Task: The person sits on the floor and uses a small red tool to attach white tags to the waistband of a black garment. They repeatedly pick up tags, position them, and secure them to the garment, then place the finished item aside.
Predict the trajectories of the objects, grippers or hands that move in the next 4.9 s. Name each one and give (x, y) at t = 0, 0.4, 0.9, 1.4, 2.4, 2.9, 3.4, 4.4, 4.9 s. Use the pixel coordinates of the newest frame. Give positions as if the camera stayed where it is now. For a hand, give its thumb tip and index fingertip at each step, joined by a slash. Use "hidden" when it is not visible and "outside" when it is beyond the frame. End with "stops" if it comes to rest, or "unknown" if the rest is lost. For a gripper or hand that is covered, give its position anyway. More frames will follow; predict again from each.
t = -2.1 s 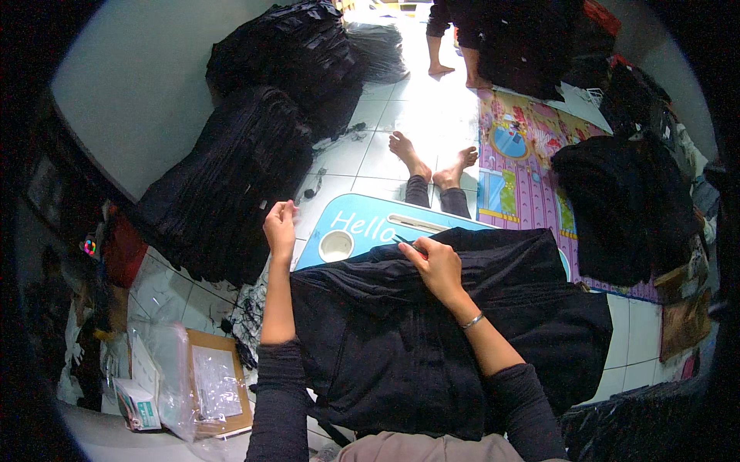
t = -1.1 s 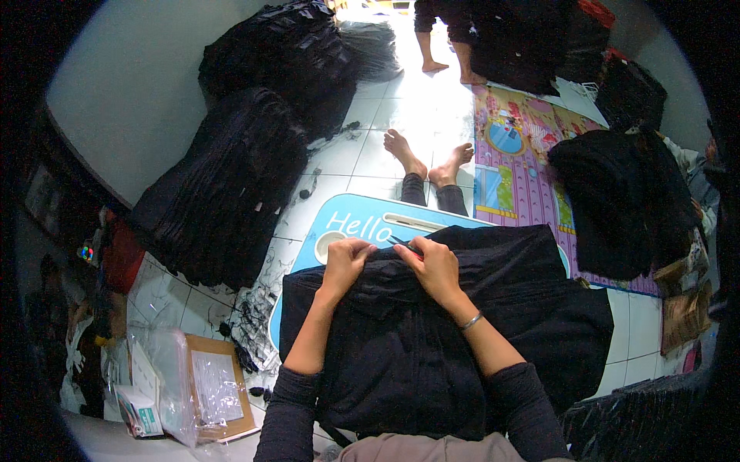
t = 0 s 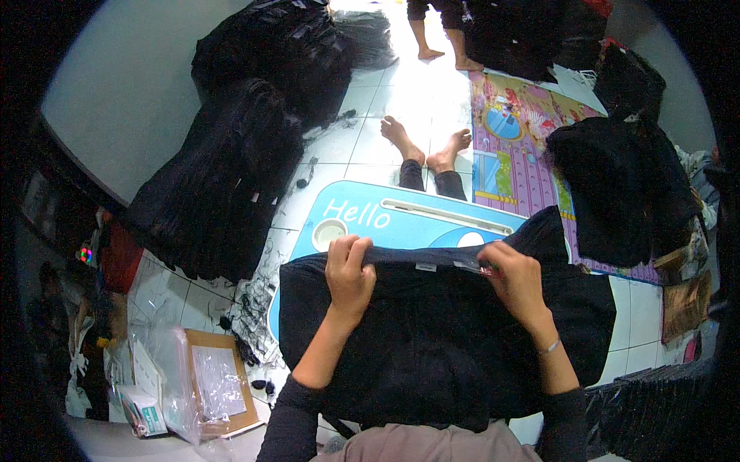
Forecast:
small red thread snips: (481, 269) (415, 257) (402, 250) (388, 261) (397, 250) (397, 251) (494, 235) (505, 252) (496, 259)
left hand: (364, 258)/(366, 244) (370, 282)/(365, 266) (375, 264)/(372, 262) (362, 264)/(366, 266) (203, 101)/(201, 97) (290, 235)/(271, 226) (398, 275)/(393, 261) (457, 273)/(458, 262) (448, 254)/(446, 257)
right hand: (480, 266)/(484, 260) (401, 262)/(420, 263) (397, 256)/(418, 265) (378, 268)/(403, 269) (387, 257)/(408, 263) (385, 256)/(406, 262) (488, 242)/(495, 238) (495, 254)/(501, 248) (480, 264)/(497, 266)

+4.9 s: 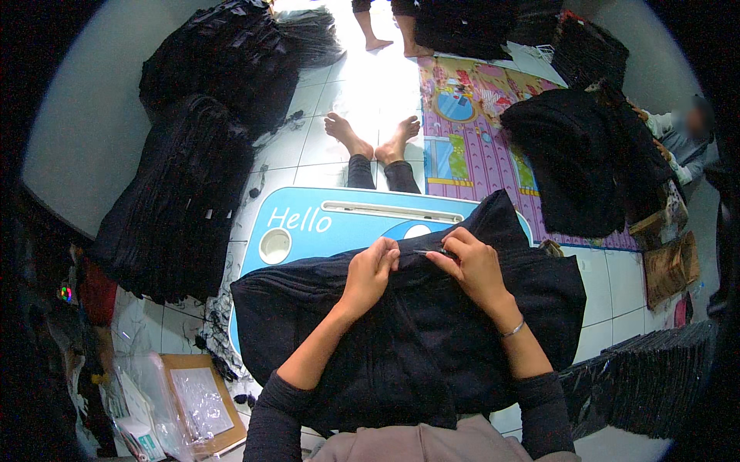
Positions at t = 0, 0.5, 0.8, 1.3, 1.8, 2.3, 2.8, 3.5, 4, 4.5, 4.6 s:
stack of black trousers: (410, 323) (411, 323) (405, 320) (405, 307) (415, 300) stops
small red thread snips: (439, 253) (434, 254) (456, 242) (425, 221) (631, 267) (560, 342) (518, 373) stops
stack of white tags: hidden hidden hidden hidden hidden (554, 295) (554, 295) (548, 294) (551, 292) (582, 276) (584, 268)
left hand: (395, 250)/(394, 254) (332, 221)/(341, 227) (225, 269)/(208, 249) (333, 241)/(314, 221) (316, 236)/(304, 222) (300, 230)/(289, 224) (297, 234)/(285, 230) (301, 236)/(287, 232) (302, 236)/(289, 232) (301, 233)/(291, 227) (307, 227)/(298, 218)
right hand: (429, 258)/(450, 257) (427, 257)/(450, 258) (443, 250)/(455, 248) (423, 222)/(418, 226) (629, 267)/(603, 270) (522, 354)/(519, 356) (560, 306)/(559, 305) (551, 291)/(552, 298) (545, 294)/(555, 293) (586, 274)/(585, 273) (590, 270)/(591, 255)

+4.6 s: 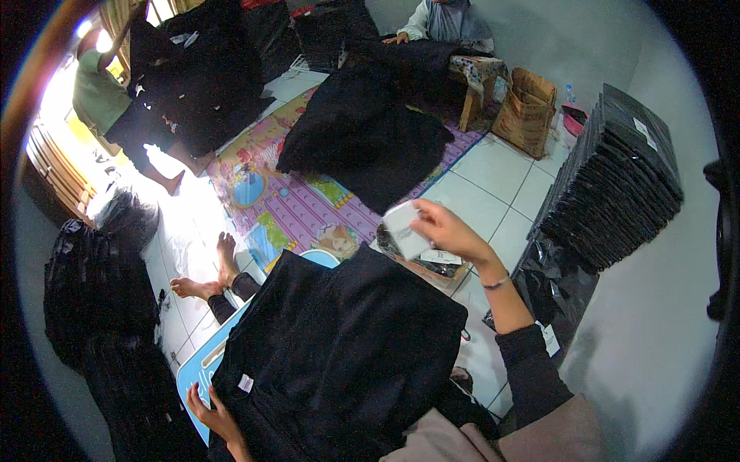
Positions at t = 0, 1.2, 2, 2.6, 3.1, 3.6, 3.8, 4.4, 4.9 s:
stack of white tags: (406, 229) (368, 333) (366, 336) (369, 334) (303, 334) (234, 378) (241, 363) (257, 357) (237, 374)
left hand: (205, 386)/(197, 384) (377, 365)/(362, 332) (372, 370)/(358, 336) (380, 357)/(360, 325) (299, 333)/(315, 323) (224, 378)/(231, 373) (231, 364)/(236, 351) (261, 362)/(248, 349) (230, 375)/(231, 374)
right hand: (413, 225)/(405, 211) (396, 242)/(401, 241) (421, 223)/(426, 222) (419, 206)/(422, 205) (361, 214)/(356, 210) (374, 332)/(350, 346) (322, 338)/(307, 333) (254, 348)/(254, 347) (258, 318)/(255, 319)

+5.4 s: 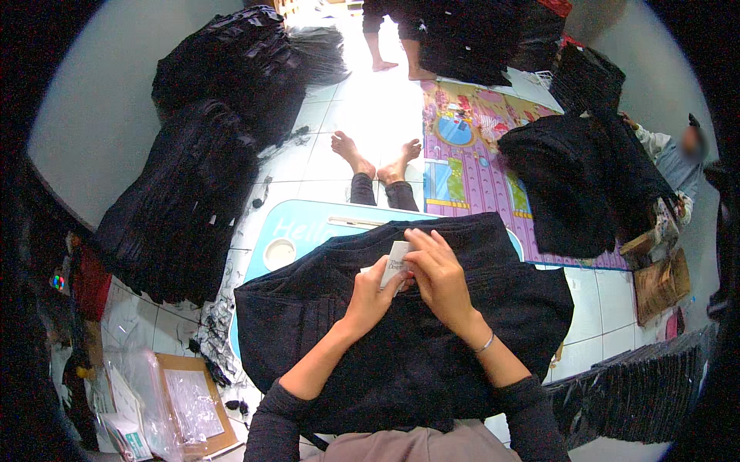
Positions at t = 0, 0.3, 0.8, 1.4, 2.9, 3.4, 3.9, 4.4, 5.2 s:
stack of white tags: (394, 266) (390, 266) (391, 273) (394, 275) (418, 341) stops
white paper tag: hidden hidden hidden hidden (412, 264) (417, 267) (421, 273) (421, 273) (394, 274)
left hand: (403, 273)/(401, 257) (396, 270)/(385, 241) (406, 277)/(400, 251) (398, 273)/(395, 248) (366, 276)/(367, 256) (369, 272)/(372, 267) (362, 271)/(362, 264) stops
right hand: (411, 266)/(411, 259) (406, 275)/(405, 267) (413, 265)/(414, 258) (407, 272)/(408, 264) (395, 238)/(393, 240) (400, 241)/(399, 243) (390, 262)/(393, 257) (389, 261)/(391, 256) (364, 270)/(370, 258)

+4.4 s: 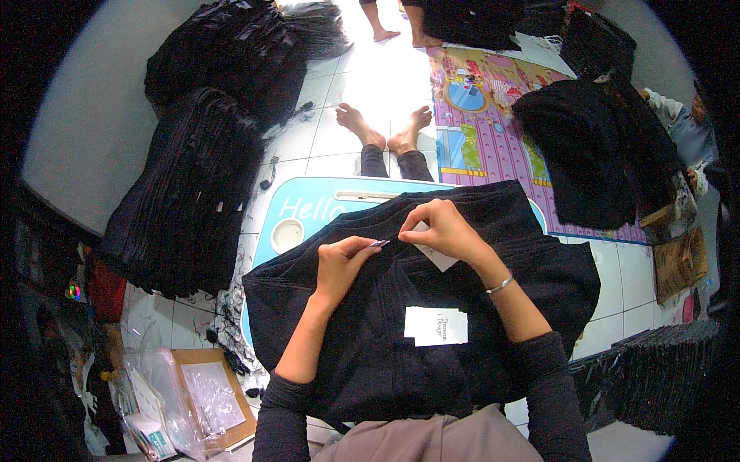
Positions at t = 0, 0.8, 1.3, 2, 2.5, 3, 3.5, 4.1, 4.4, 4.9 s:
white paper tag: (438, 249) (410, 252) (406, 256) (405, 260) (387, 265) stops
left hand: (376, 248)/(374, 241) (377, 249)/(375, 237) (355, 238)/(358, 225) (392, 251)/(394, 243) (377, 231)/(382, 236) (378, 231)/(382, 232) (379, 232)/(382, 235) (381, 232)/(384, 234) (384, 238)/(389, 241) (384, 238)/(388, 241)
right hand: (403, 238)/(405, 233) (377, 249)/(383, 235) (370, 242)/(367, 233) (388, 222)/(391, 221) (389, 228)/(391, 228) (388, 234)/(390, 232) (390, 232)/(393, 229) (388, 237)/(391, 233) (387, 239)/(390, 234) (388, 247)/(389, 241)

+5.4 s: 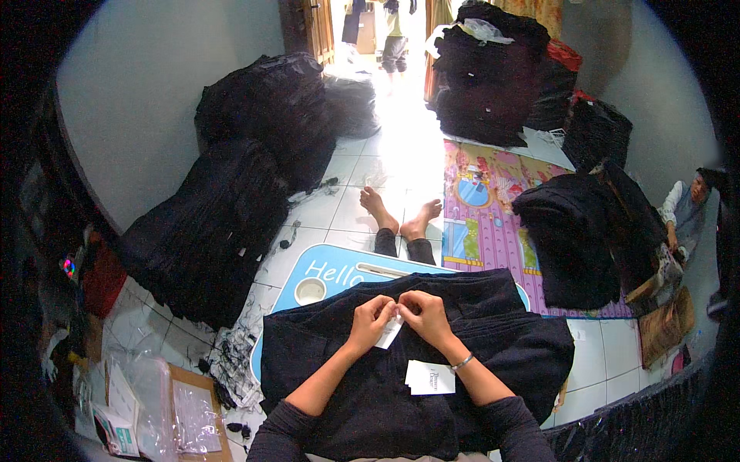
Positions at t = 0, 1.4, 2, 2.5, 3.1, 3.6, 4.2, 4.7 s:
white paper tag: (390, 330) (388, 328) (402, 381) stops
white paper tag: hidden hidden hidden (431, 386) (404, 299) (404, 301) (409, 304) (411, 306)
left hand: (394, 303)/(395, 305) (377, 296)/(369, 281) (429, 331)/(438, 322) (418, 316)/(420, 315) (408, 304)/(409, 299) (407, 304)/(404, 287) (409, 307)/(404, 281) (417, 321)/(391, 270)
right hand: (400, 306)/(402, 301) (388, 321)/(404, 287) (443, 388)/(458, 364) (442, 393)/(452, 378) (484, 304)/(490, 301) (433, 271)/(437, 272) (410, 290)/(412, 286) (404, 289)/(412, 272)

